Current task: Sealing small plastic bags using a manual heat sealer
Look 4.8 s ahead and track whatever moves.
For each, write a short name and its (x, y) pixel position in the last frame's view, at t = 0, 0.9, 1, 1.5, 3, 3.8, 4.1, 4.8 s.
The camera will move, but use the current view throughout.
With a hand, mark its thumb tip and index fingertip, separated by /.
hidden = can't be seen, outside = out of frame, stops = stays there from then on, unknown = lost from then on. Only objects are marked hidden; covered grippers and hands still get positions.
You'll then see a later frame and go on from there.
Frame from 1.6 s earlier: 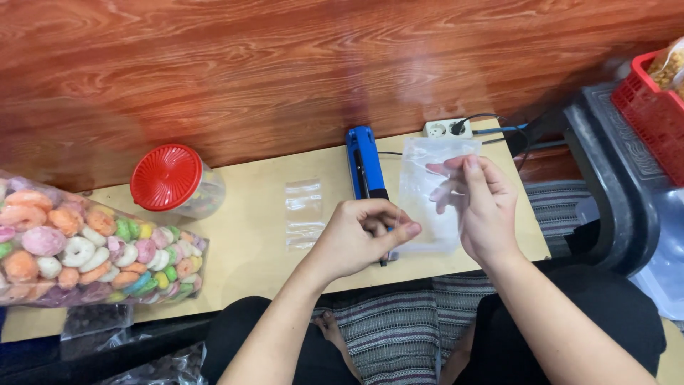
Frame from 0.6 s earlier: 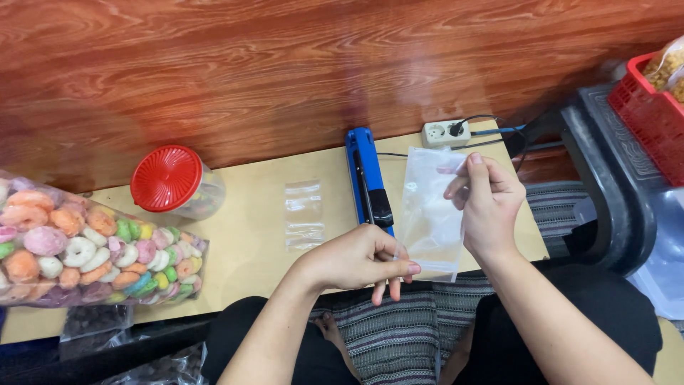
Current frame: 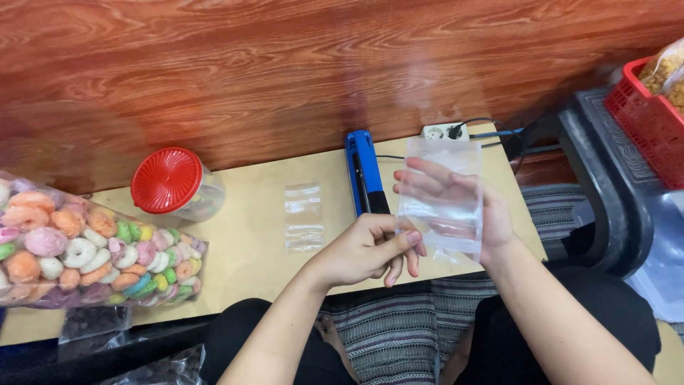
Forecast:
clear plastic zip bag: (440, 195) (426, 197) (420, 193) (430, 193) (428, 194) (413, 206) (410, 210) (406, 210)
blue heat sealer: (367, 186) (367, 186) (367, 186) (367, 186) (367, 186) (374, 202) stops
left hand: (417, 233)/(424, 251) (404, 209)/(411, 212) (399, 206)/(406, 208) (415, 240)/(414, 231) (414, 245)/(414, 236) (382, 211)/(379, 183) (381, 215)/(380, 186) (385, 219)/(381, 190)
right hand: (454, 177)/(410, 161) (445, 170)/(456, 152) (433, 184)/(465, 147) (440, 181)/(447, 137) (429, 190)/(425, 153) (409, 207)/(402, 177) (399, 213)/(391, 184) (395, 215)/(388, 184)

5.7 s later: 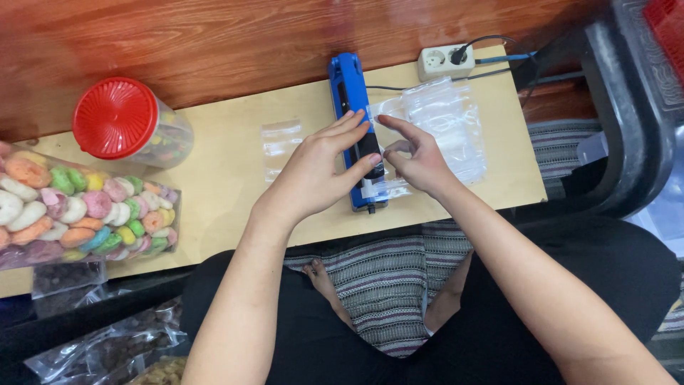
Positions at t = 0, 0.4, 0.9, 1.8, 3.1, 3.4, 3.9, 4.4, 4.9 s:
blue heat sealer: (357, 134) (357, 133) (357, 134) (356, 133) (372, 131) stops
left hand: (375, 160)/(371, 124) (374, 161)/(371, 125) (376, 163)/(371, 126) (376, 179)/(374, 143) (336, 117)/(342, 97) (341, 121)/(345, 100) (366, 153)/(369, 120) (370, 164)/(375, 123) (376, 183)/(375, 142)

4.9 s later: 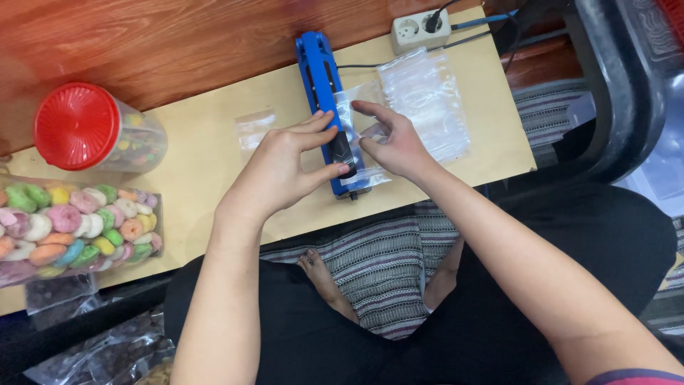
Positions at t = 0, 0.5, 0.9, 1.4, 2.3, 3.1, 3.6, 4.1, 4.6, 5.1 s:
clear plastic zip bag: (368, 135) (367, 134) (367, 134) (368, 135) (369, 134) (369, 134) (370, 134) (367, 133) (410, 83) (382, 106)
left hand: (344, 170)/(340, 127) (346, 176)/(343, 134) (346, 178)/(344, 136) (347, 181)/(343, 144) (350, 179)/(340, 144) (349, 179)/(340, 145) (348, 178)/(339, 146) (298, 115)/(270, 62) (263, 126)/(255, 99) (337, 137)/(287, 69)
right hand: (365, 140)/(354, 103) (365, 141)/(354, 103) (365, 141)/(354, 103) (364, 141)/(353, 103) (360, 140)/(349, 102) (362, 140)/(349, 102) (362, 141)/(348, 102) (365, 137)/(352, 100) (418, 88)/(417, 25) (379, 129)/(378, 54)

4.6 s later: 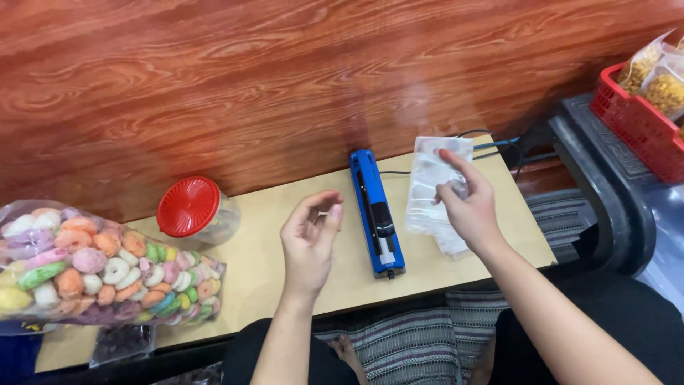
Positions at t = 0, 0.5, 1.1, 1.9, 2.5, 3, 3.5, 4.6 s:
clear plastic zip bag: (438, 186) (422, 200) (422, 200) (408, 215) (396, 223) (396, 223) (396, 225) (416, 207)
left hand: (340, 209)/(336, 192) (390, 218)/(358, 175) (386, 217)/(374, 189) (376, 214)/(376, 204) (352, 207)/(340, 191) (361, 219)/(342, 189) (370, 224)/(353, 192) (396, 232)/(394, 218)
right hand: (445, 190)/(442, 151) (420, 215)/(420, 170) (423, 217)/(424, 176) (413, 227)/(405, 191) (403, 231)/(388, 204) (405, 234)/(389, 205) (403, 235)/(388, 206) (422, 208)/(413, 180)

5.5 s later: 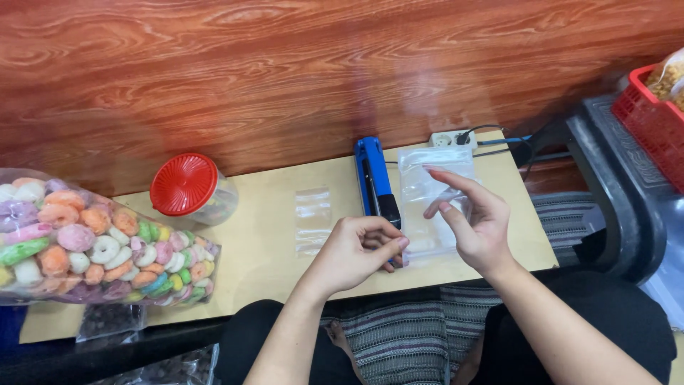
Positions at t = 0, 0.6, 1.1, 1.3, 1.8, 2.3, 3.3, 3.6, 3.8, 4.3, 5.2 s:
clear plastic zip bag: (435, 205) (421, 213) (414, 214) (416, 217) (436, 196) (428, 205) (414, 217) (412, 222) (412, 224) (412, 225) (441, 251)
left hand: (404, 246)/(406, 244) (386, 212)/(373, 184) (385, 212)/(364, 183) (373, 202)/(360, 182) (365, 197)/(363, 177) (360, 207)/(377, 170) (390, 213)/(374, 185) (388, 212)/(377, 202) (387, 209)/(377, 208) (391, 210)/(376, 212) (384, 202)/(378, 198)
right hand: (441, 201)/(433, 173) (424, 217)/(413, 189) (418, 221)/(404, 195) (420, 222)/(405, 197) (444, 187)/(425, 176) (433, 198)/(419, 188) (417, 210)/(401, 203) (414, 215)/(398, 209) (414, 215)/(400, 208) (413, 216)/(400, 209) (430, 219)/(406, 221)

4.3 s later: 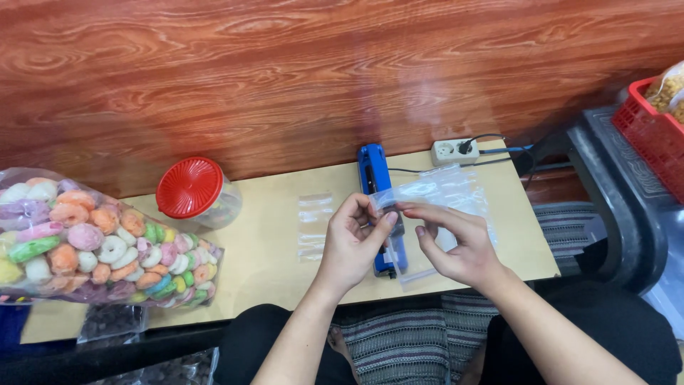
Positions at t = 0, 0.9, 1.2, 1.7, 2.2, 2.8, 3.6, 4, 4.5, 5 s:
clear plastic zip bag: (415, 231) (444, 257) (426, 234) (417, 211) (426, 217) (436, 196) (415, 222) stops
left hand: (394, 216)/(379, 218) (388, 207)/(382, 204) (393, 210)/(395, 188) (393, 207)/(394, 205) (400, 211)/(400, 209) (392, 219)/(388, 196) (393, 222)/(392, 200) (394, 223)/(391, 200) (394, 224)/(391, 201) (398, 230)/(391, 202)
right hand: (417, 222)/(403, 214) (434, 225)/(409, 227) (442, 224)/(435, 225) (425, 218)/(417, 203) (432, 223)/(422, 183) (444, 204)/(434, 160) (418, 222)/(404, 188) (405, 226)/(403, 188) (397, 232)/(405, 189) (396, 227)/(402, 189)

